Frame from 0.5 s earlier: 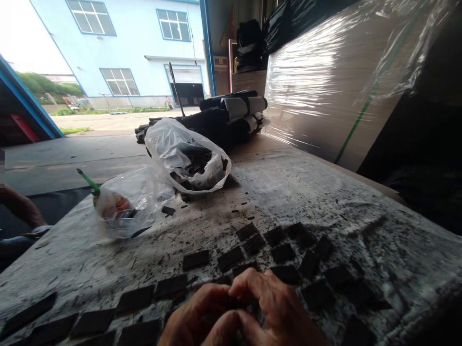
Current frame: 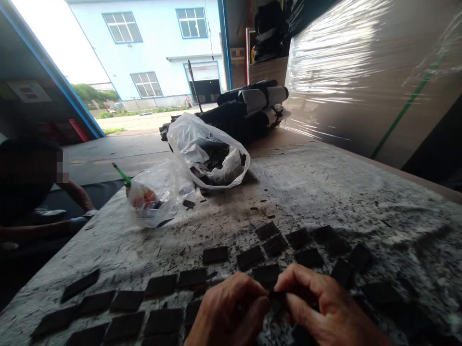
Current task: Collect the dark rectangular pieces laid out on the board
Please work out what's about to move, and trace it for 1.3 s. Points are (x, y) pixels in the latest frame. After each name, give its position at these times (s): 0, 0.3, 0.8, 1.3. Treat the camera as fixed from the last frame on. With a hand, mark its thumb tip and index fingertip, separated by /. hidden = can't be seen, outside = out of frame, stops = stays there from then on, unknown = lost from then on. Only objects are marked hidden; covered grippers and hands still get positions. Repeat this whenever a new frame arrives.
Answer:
dark rectangular piece: (278, 301) (294, 256) (294, 249) hidden
left hand: (265, 300)/(264, 317) (254, 264)/(263, 259) (249, 259)/(261, 261) (243, 265)/(264, 263)
right hand: (284, 296)/(280, 301) (299, 256)/(296, 262) (298, 249)/(295, 256) (281, 240)/(288, 253)

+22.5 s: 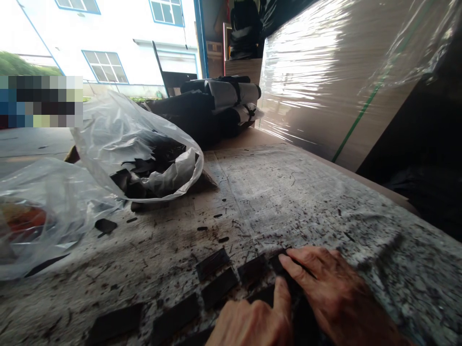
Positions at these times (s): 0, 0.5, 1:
dark rectangular piece: hidden (254, 307) (257, 320)
right hand: (309, 274)/(280, 262) (305, 286)/(273, 268) (273, 321)/(284, 335)

